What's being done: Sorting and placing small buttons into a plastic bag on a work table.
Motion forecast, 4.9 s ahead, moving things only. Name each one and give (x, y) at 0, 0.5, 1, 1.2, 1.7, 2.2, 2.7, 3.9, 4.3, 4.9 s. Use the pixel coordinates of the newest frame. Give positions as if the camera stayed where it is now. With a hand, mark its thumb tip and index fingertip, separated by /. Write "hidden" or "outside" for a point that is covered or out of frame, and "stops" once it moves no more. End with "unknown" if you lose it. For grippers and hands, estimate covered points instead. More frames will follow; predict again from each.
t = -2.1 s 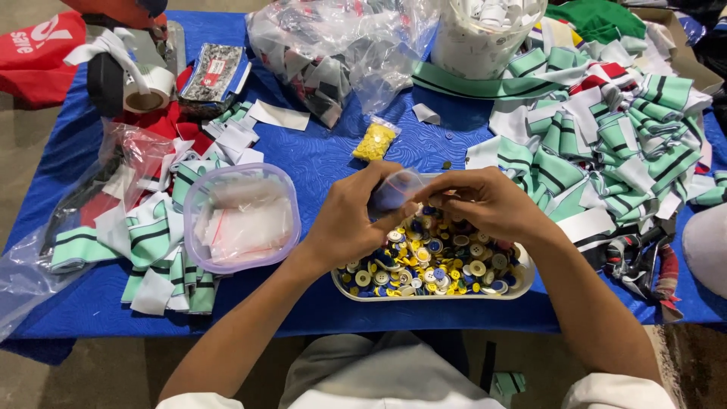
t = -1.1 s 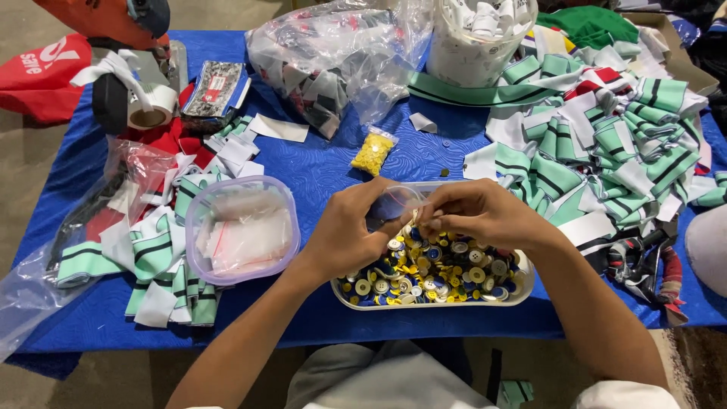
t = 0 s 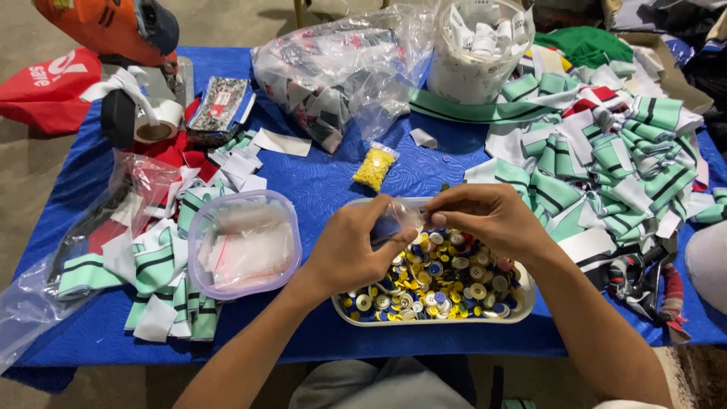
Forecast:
small clear zip bag of blue buttons: (393, 220) (401, 235) (403, 226) (398, 222) (401, 221) (392, 213) (401, 231) (398, 219) stops
left hand: (415, 231)/(406, 221) (416, 260)/(412, 233) (416, 248)/(418, 220) (415, 240)/(413, 213) (419, 240)/(411, 208) (409, 220)/(413, 200) (418, 246)/(418, 215) (408, 229)/(416, 209) (412, 232)/(412, 217) (419, 236)/(401, 221)
right hand: (436, 219)/(426, 205) (433, 232)/(423, 223) (447, 201)/(438, 192) (449, 222)/(439, 219) (450, 230)/(429, 221) (440, 223)/(424, 222) (438, 227)/(430, 213) (425, 243)/(413, 233) (429, 237)/(418, 226) (430, 223)/(417, 218)

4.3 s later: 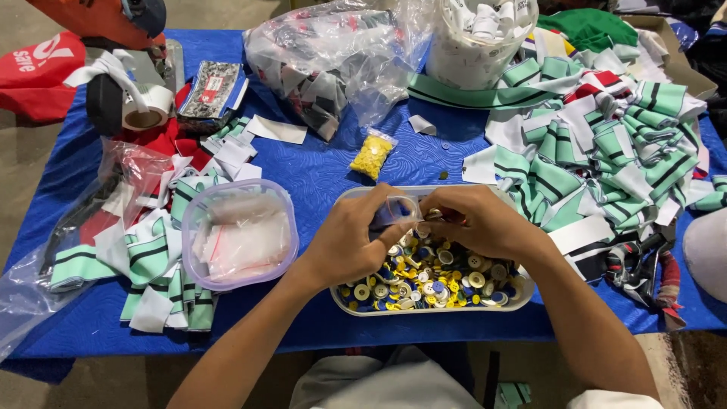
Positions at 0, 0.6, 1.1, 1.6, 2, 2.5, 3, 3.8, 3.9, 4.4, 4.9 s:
small clear zip bag of blue buttons: (394, 214) (395, 214) (394, 209) (403, 205) (397, 198) (397, 206) (405, 217) (408, 221) (409, 222) (409, 217) (405, 224)
left hand: (411, 222)/(411, 207) (418, 226)/(400, 211) (413, 220)/(399, 208) (412, 228)/(407, 187) (411, 216)/(409, 180) (411, 219)/(417, 191) (417, 229)/(420, 204) (419, 247)/(427, 202) (420, 249)/(427, 211) (415, 240)/(414, 219) (415, 242)/(412, 216)
right hand: (428, 227)/(417, 216) (429, 212)/(416, 208) (429, 219)/(414, 211) (435, 208)/(423, 201) (441, 199)/(428, 192) (432, 215)/(417, 213) (445, 206)/(434, 200) (434, 218)/(425, 212) (436, 219)/(428, 213) (435, 226)/(429, 214) (436, 225)/(418, 220)

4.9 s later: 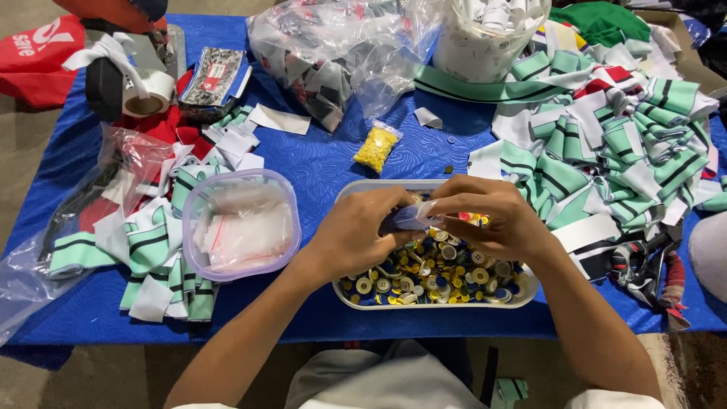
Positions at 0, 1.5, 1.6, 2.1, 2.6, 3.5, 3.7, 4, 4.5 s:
small clear zip bag of blue buttons: (410, 217) (409, 211) (412, 208) (405, 199) stops
left hand: (420, 236)/(417, 209) (417, 227)/(429, 194) (421, 231)/(429, 198) (415, 213)/(418, 183) (418, 217)/(415, 189) (417, 214)/(415, 193) (408, 207)/(414, 194) (412, 210)/(419, 187) (415, 210)/(410, 184)
right hand: (441, 219)/(423, 213) (441, 219)/(424, 200) (444, 216)/(427, 197) (442, 207)/(427, 183) (427, 251)/(410, 228) (449, 202)/(427, 191) (446, 212)/(423, 194) (445, 215)/(420, 197) (440, 217)/(424, 203)

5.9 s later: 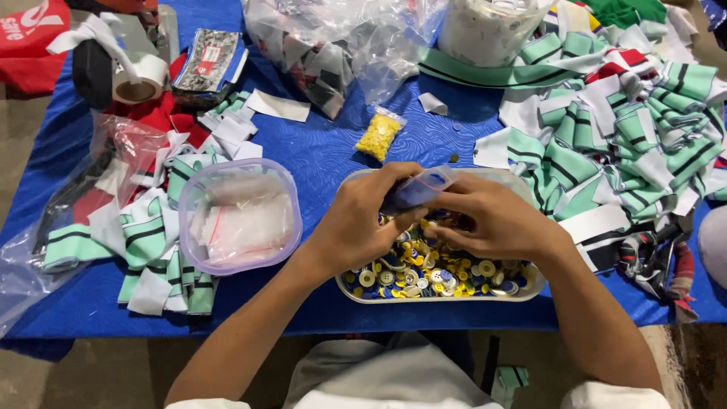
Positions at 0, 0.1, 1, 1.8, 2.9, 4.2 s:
left hand: (422, 208)/(426, 169) (423, 211)/(426, 170) (433, 220)/(418, 202) (430, 211)/(416, 198) (431, 219)/(418, 202) (420, 209)/(421, 173)
right hand: (429, 227)/(418, 208) (434, 237)/(417, 213) (441, 211)/(429, 201) (455, 190)/(438, 182) (445, 213)/(439, 205) (451, 189)/(436, 180)

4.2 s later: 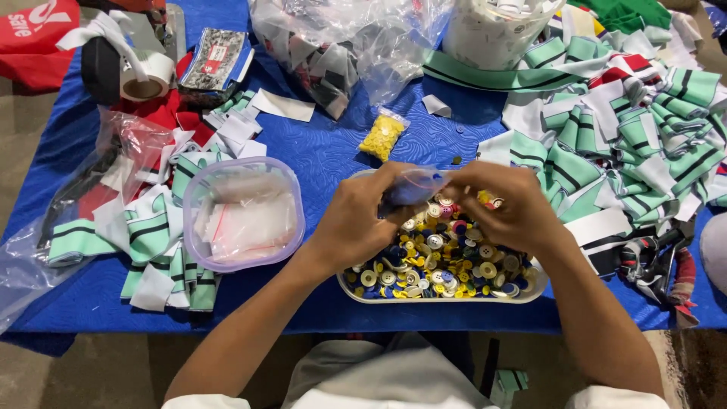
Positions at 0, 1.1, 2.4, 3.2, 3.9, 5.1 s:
small clear zip bag of blue buttons: (411, 187) (408, 191) (408, 194) (410, 194) (413, 204) (408, 179)
left hand: (421, 209)/(423, 173) (425, 202)/(429, 179) (422, 206)/(426, 172) (425, 205)/(431, 172) (434, 218)/(435, 190) (415, 210)/(421, 158)
right hand: (453, 190)/(437, 181) (444, 209)/(435, 200) (455, 201)/(426, 184) (451, 226)/(432, 211) (461, 197)/(440, 195) (424, 262)/(417, 226)

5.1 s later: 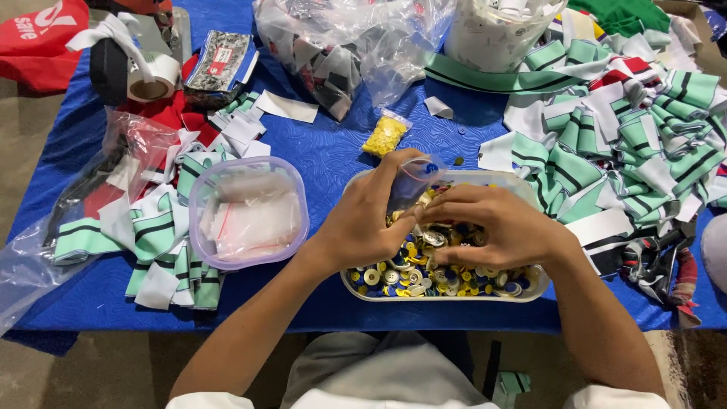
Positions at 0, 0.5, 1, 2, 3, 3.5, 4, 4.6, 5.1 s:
small clear zip bag of blue buttons: (413, 178) (414, 180) (410, 177) (406, 183) (411, 187) (410, 188) (413, 187) (415, 195) (418, 195)
left hand: (420, 209)/(427, 157) (413, 197)/(428, 161) (421, 196)/(426, 160) (421, 199)/(426, 155) (423, 205)/(427, 163) (420, 204)/(424, 183) (428, 202)/(422, 184) (432, 215)/(423, 196) (430, 213)/(437, 179)
right hand: (429, 261)/(421, 225) (435, 248)/(426, 242) (445, 212)/(428, 202) (455, 194)/(441, 185) (451, 197)/(438, 188) (459, 188)/(439, 182) (457, 202)/(435, 192) (456, 198)/(439, 185) (466, 186)/(456, 172)

